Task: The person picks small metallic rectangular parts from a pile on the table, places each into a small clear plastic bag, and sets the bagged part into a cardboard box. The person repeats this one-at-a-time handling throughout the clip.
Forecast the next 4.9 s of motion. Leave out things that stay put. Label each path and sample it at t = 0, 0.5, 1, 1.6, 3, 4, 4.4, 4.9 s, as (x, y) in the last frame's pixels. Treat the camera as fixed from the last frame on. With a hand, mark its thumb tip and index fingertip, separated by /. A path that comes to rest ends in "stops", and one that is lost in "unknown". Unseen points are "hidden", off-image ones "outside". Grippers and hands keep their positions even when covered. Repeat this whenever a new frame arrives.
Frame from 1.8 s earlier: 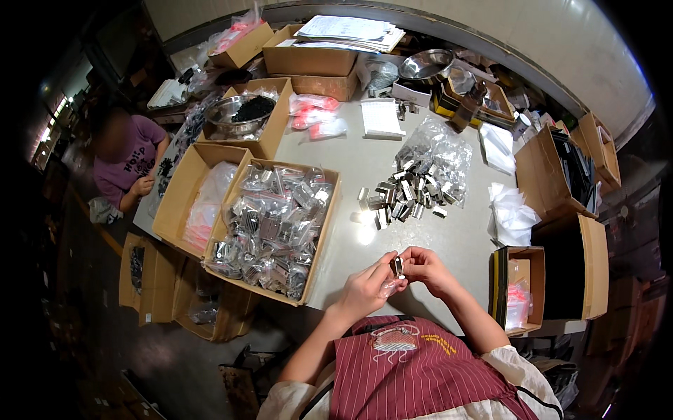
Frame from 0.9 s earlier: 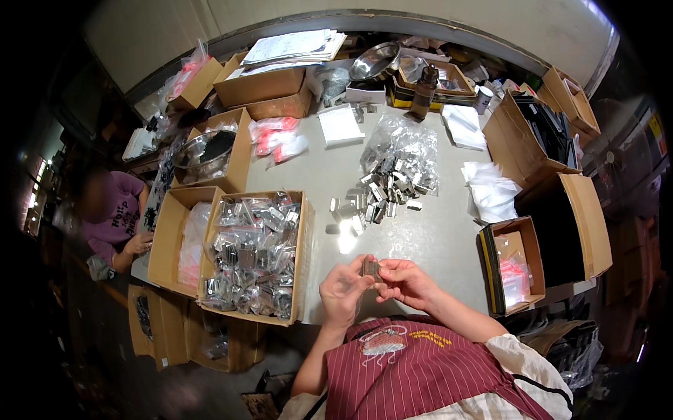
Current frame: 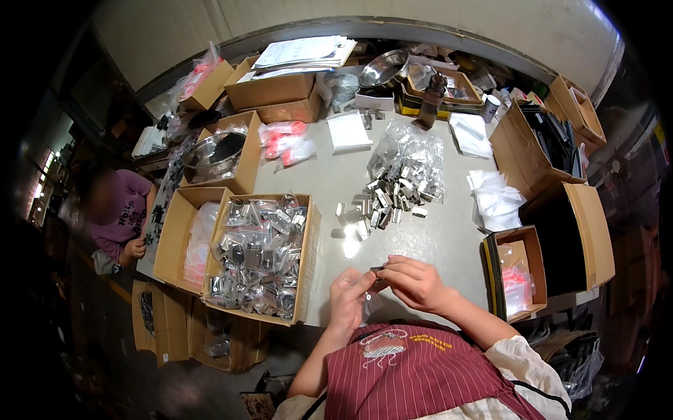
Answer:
small clear plastic bag: (367, 297) (371, 300) (372, 296) (370, 300) (358, 296) (368, 284) (352, 273) (342, 273)
small rectangular metal part: (377, 276) (383, 285) (378, 283) (378, 283) (362, 282) (369, 268) (356, 266) hidden
small rectangular metal part: hidden hidden hidden hidden (359, 230) (359, 230) (359, 230) (374, 265)
left hand: (368, 274)/(360, 284) (374, 278)/(366, 287) (367, 272)/(367, 277) (367, 271)/(364, 281) (358, 283)/(356, 282) (369, 279)/(365, 270) (364, 274)/(351, 263) (354, 271)/(343, 269)
right hand: (395, 280)/(387, 272) (398, 282)/(393, 274) (391, 287)/(385, 276) (390, 278)/(386, 274) (369, 278)/(364, 274) (374, 271)/(377, 275) (373, 241)/(379, 242) (399, 271)/(388, 263)

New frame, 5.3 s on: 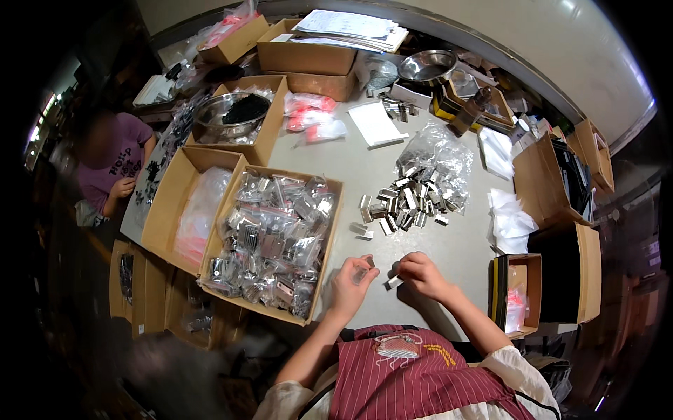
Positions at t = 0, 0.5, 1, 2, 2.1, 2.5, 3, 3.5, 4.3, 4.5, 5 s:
small clear plastic bag: (362, 271) (371, 287) (356, 275) (357, 274) (356, 274) (367, 271) (389, 278) (381, 274) (384, 278) (386, 283) (374, 275)
small rectangular metal part: (359, 228) (359, 228) (359, 228) (354, 221) (362, 225) (414, 257) (400, 264) (406, 263) (398, 265) (398, 268) (407, 303)
left hand: (375, 270)/(366, 267) (383, 282)/(378, 274) (371, 274)/(361, 270) (371, 269)/(361, 264) (369, 270)/(360, 266) (382, 270)/(374, 264) (404, 277)/(390, 263) (395, 275)/(381, 262) (402, 277)/(390, 264) (400, 280)/(393, 269) (387, 279)/(376, 267)
right hand: (404, 276)/(399, 269) (396, 276)/(395, 268) (373, 241)/(374, 236) (364, 234)/(357, 224) (364, 235)/(361, 226) (418, 252)/(419, 255) (410, 263)/(410, 266) (416, 261)/(412, 264) (409, 270)/(405, 272) stops

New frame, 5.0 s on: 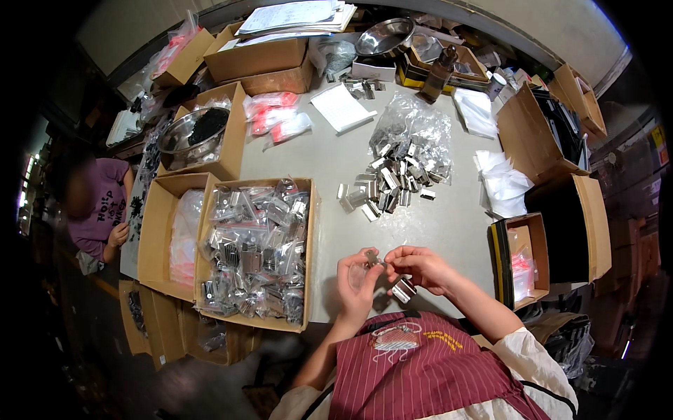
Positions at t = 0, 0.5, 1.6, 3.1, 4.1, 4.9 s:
small clear plastic bag: (363, 268) (354, 274) (365, 259) (384, 268) (369, 267) (370, 262)
small rectangular metal part: (403, 290) (400, 289) (417, 210) (388, 250) (409, 216) (411, 214)
left hand: (377, 269)/(363, 259) (367, 274)/(359, 266) (379, 258)/(369, 253) (382, 247)/(392, 238) (371, 254)/(373, 250) (381, 255)/(374, 237)
right hand: (399, 260)/(391, 260) (416, 299)/(402, 293) (422, 210)/(424, 208) (401, 252)/(396, 246) (419, 227)/(413, 214) (397, 248)/(390, 249)

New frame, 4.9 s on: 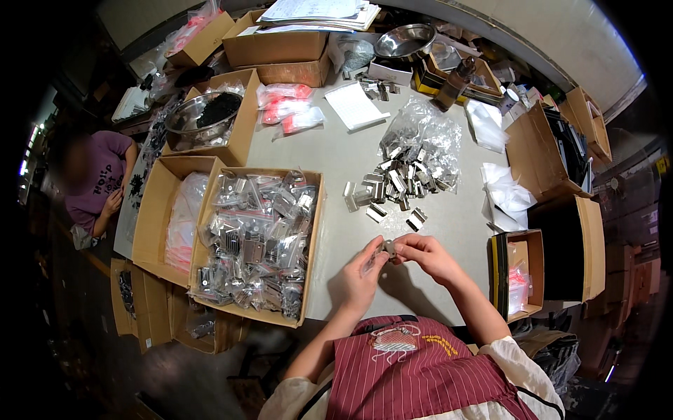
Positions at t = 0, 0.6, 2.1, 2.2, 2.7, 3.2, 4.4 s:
small clear plastic bag: (371, 262) (378, 267) (365, 276) (364, 276) (360, 275) (368, 275) (380, 267)
small rectangular metal part: (389, 248) (388, 238) (381, 237) (381, 238) (382, 249) (374, 264) (385, 264)
left hand: (383, 257)/(377, 238) (372, 253)/(380, 246) (358, 259)/(366, 255) (357, 259)/(366, 255) (353, 258)/(362, 253) (370, 270)/(376, 254) (375, 263)/(382, 260)
right hand: (400, 251)/(393, 251) (416, 227)/(420, 224) (391, 239)/(391, 228) (393, 237)/(392, 226) (381, 247)/(381, 242) (383, 267)/(375, 256) (385, 275)/(391, 262)

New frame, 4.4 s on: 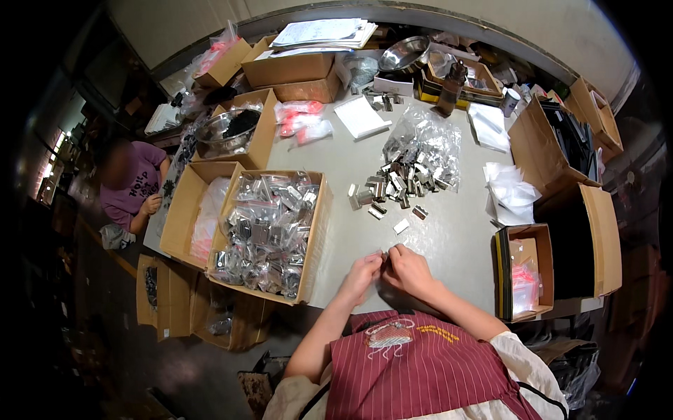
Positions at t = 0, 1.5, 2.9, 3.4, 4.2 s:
left hand: (377, 258)/(385, 256) (382, 262)/(378, 257) (382, 265)/(378, 259) (382, 265)/(377, 255) (383, 273)/(379, 268)
right hand: (389, 271)/(394, 258) (399, 254)/(396, 251) (398, 258)/(395, 251) (392, 268)/(391, 250) (392, 276)/(382, 259)

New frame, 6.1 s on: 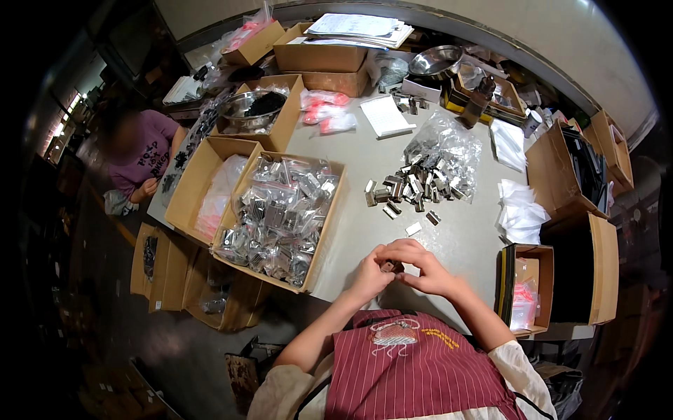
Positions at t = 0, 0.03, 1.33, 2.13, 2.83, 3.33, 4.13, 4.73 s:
small clear plastic bag: (391, 267) (391, 266) (390, 267) (384, 273) (387, 269) (399, 262) (393, 252) (401, 267)
left hand: (397, 270)/(394, 258) (396, 268)/(392, 256) (385, 260)/(379, 259) (375, 266)/(370, 268) (381, 257)/(375, 261) (390, 258)/(382, 260) (386, 240)/(381, 227) (397, 271)/(400, 259)
right hand: (399, 277)/(386, 257) (398, 278)/(387, 255) (395, 267)/(396, 258) (394, 276)/(396, 265) (403, 259)/(398, 259) (410, 262)/(410, 263) (401, 242)/(401, 237) (410, 272)/(408, 262)

